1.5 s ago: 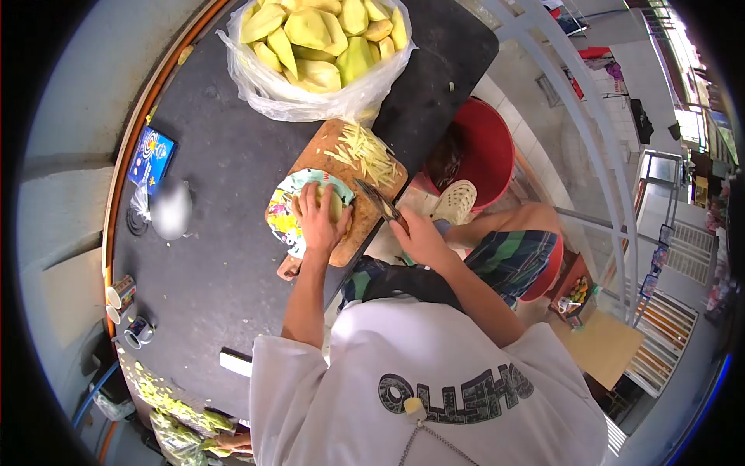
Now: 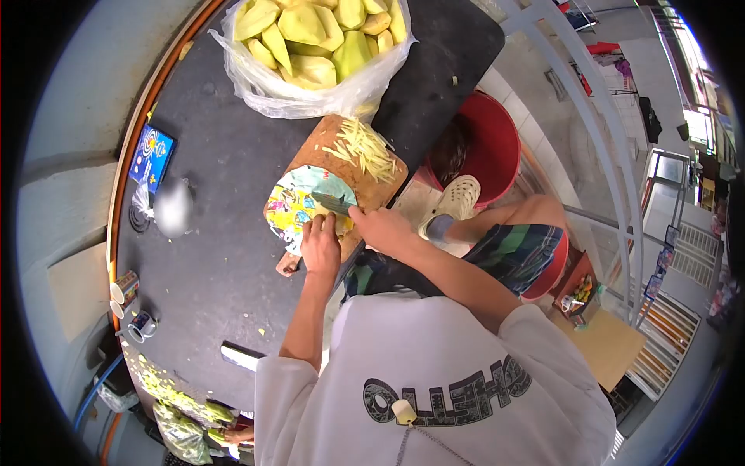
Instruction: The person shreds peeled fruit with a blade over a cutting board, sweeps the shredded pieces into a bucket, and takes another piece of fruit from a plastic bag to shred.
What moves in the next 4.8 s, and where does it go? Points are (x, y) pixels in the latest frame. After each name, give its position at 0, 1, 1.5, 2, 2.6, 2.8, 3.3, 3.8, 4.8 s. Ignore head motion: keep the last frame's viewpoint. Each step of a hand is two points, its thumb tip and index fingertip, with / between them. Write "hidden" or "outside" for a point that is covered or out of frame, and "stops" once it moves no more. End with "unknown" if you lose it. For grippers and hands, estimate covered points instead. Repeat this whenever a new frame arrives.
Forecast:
knife: (335, 204) (326, 216) (330, 218) (336, 214) (330, 217) (338, 221) (333, 221) (324, 224) (331, 223)
left hand: (329, 231)/(331, 216) (327, 236)/(331, 225) (328, 237)/(330, 232) (325, 231)/(327, 227) (329, 238)/(330, 236) stops
right hand: (365, 224)/(363, 217) (358, 230)/(359, 222) (362, 237)/(361, 228) (361, 233)/(363, 224) (358, 236)/(359, 227) (364, 237)/(365, 226) (360, 235)/(360, 225) (354, 247)/(358, 237) (357, 243)/(360, 238)

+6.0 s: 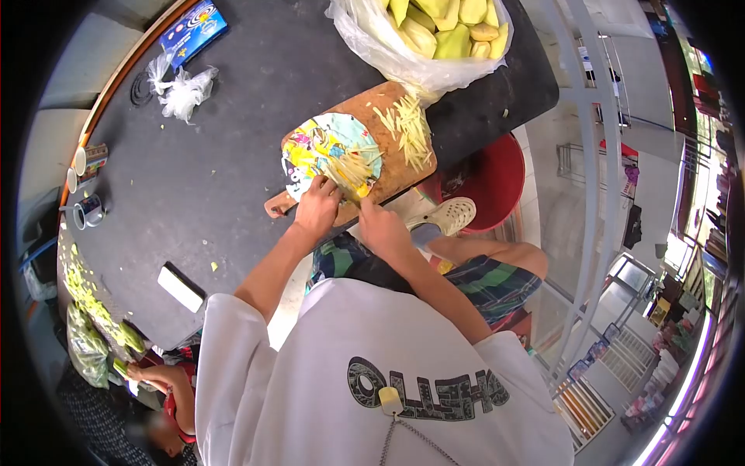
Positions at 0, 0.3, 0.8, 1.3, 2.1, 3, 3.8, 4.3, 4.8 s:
knife: (345, 189) (350, 190) (343, 190) (340, 190) (341, 195) (341, 195) (409, 169) (422, 167) (403, 149)
round colorful cartoon mat: (332, 156) (332, 156) (332, 156) (332, 156) (332, 156) (332, 156) (334, 162) (356, 140) (321, 150)
left hand: (331, 204)/(337, 193) (332, 203)/(338, 195) (331, 204)/(338, 194) (331, 205)/(337, 194) (328, 200)/(333, 190) (328, 200)/(333, 193) (314, 174)/(308, 173) (354, 149)/(351, 145) (325, 153)/(322, 151)
right hand: (362, 218)/(367, 209) (362, 219)/(368, 212) (358, 218)/(364, 211) (356, 220)/(363, 213) (356, 217)/(363, 211) (353, 218)/(362, 213) (411, 197)/(420, 198) (427, 193)/(433, 197) (406, 168)/(415, 172)

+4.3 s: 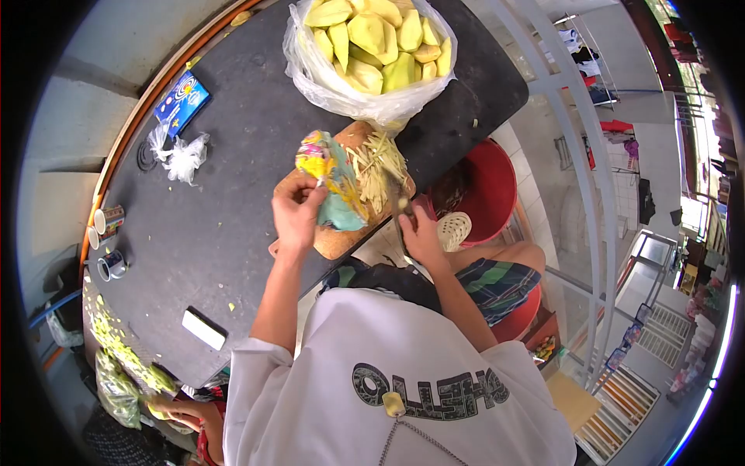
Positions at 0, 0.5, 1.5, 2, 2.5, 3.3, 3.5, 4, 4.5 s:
knife: (395, 193) (376, 180) (449, 141) (461, 157) (472, 180) (448, 165) (459, 168) (459, 153) (474, 159)
round colorful cartoon mat: (329, 181) (302, 194) (331, 196) (348, 193) stops
pile of shredded mango strips: (382, 167) (388, 160) (413, 151) stops
left hand: (323, 190)/(322, 187) (302, 197)/(299, 196) (334, 203)/(331, 201) (303, 215)/(296, 205) (286, 215)/(282, 212) (299, 219)/(282, 219) stops
right hand: (403, 216)/(411, 218) (381, 197)/(391, 198) (456, 158)/(465, 164) (459, 169)/(464, 175) (469, 188)/(471, 200) (448, 176)/(452, 188) (464, 177)/(462, 187) (465, 163)/(463, 170) (474, 171)/(474, 184)

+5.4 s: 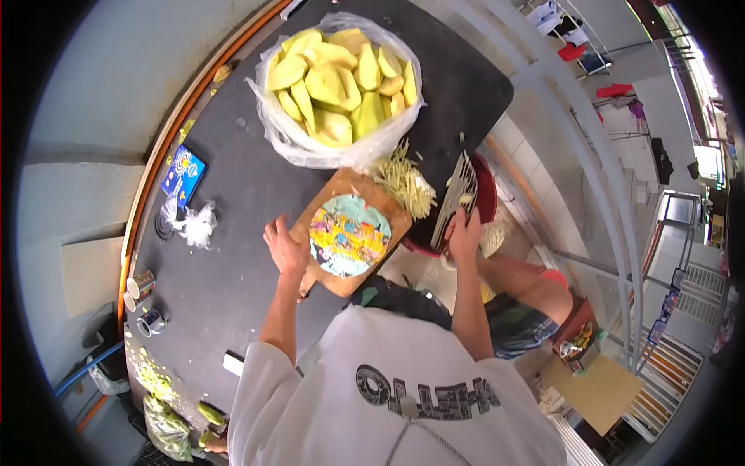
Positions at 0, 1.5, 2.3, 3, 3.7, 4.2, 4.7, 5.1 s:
knife: (459, 196) (361, 240) (361, 237) (362, 246) (362, 246) (360, 243) (357, 239) (360, 248)
peeled green mango piece: (326, 85) (340, 239) (349, 237) (350, 234) stops
left hand: (303, 232)/(284, 215) (344, 247)/(332, 243) (351, 246)/(345, 235) stops
right hand: (458, 213)/(457, 220) (373, 260)/(380, 256) (377, 262)/(382, 258) (384, 273)/(388, 268) (382, 276)/(385, 269) (380, 269)/(383, 260) (375, 261)/(378, 254) (379, 271)/(382, 265)

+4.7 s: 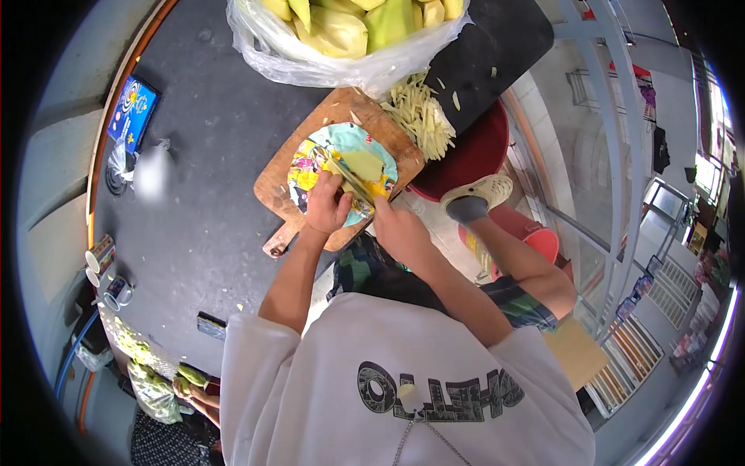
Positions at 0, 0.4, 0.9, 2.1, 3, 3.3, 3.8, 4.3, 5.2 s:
knife: (355, 184) (361, 200) (356, 197) (354, 195) (353, 185) (352, 182) (354, 189) (347, 187) (338, 176)
right hand: (377, 215)/(381, 206) (385, 233)/(390, 226) (380, 239)/(385, 229) (376, 230)/(387, 226) (375, 216)/(379, 208) (372, 211)/(377, 202) (376, 222)/(379, 213) (368, 224)/(373, 211) (356, 209)/(362, 202)

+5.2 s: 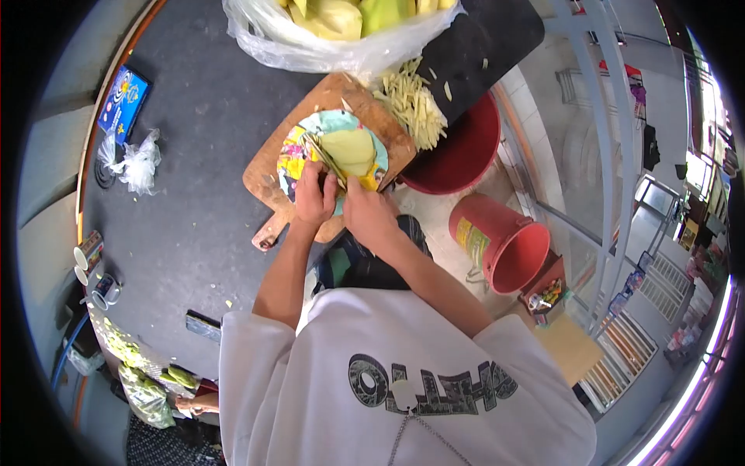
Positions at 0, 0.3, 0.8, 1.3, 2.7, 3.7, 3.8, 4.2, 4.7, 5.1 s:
knife: (329, 163) (339, 163) (360, 157) (339, 163) (394, 135) (337, 136) (336, 137) (388, 125) (415, 168) (421, 173)
peeled green mango piece: (341, 154) (344, 152) (347, 153) (347, 153) (349, 155) (331, 160) (333, 160) (349, 151) (359, 148) (348, 165)
left hand: (334, 179)/(327, 172) (332, 173)/(324, 166) (342, 179)/(329, 149) (342, 179)/(323, 169) (344, 187)/(332, 178) (314, 179)/(302, 169) (318, 178)/(306, 167) (343, 174)/(332, 159) (389, 162)/(379, 124) (374, 179)/(371, 150)
right hand: (348, 196)/(354, 189) (360, 198)/(367, 190) (376, 193)/(386, 190) (361, 194)/(371, 189) (388, 172)/(399, 151) (358, 179)/(360, 146) (357, 178)/(360, 145) (389, 159)/(399, 135) (406, 190)/(420, 168) (410, 191)/(423, 169)

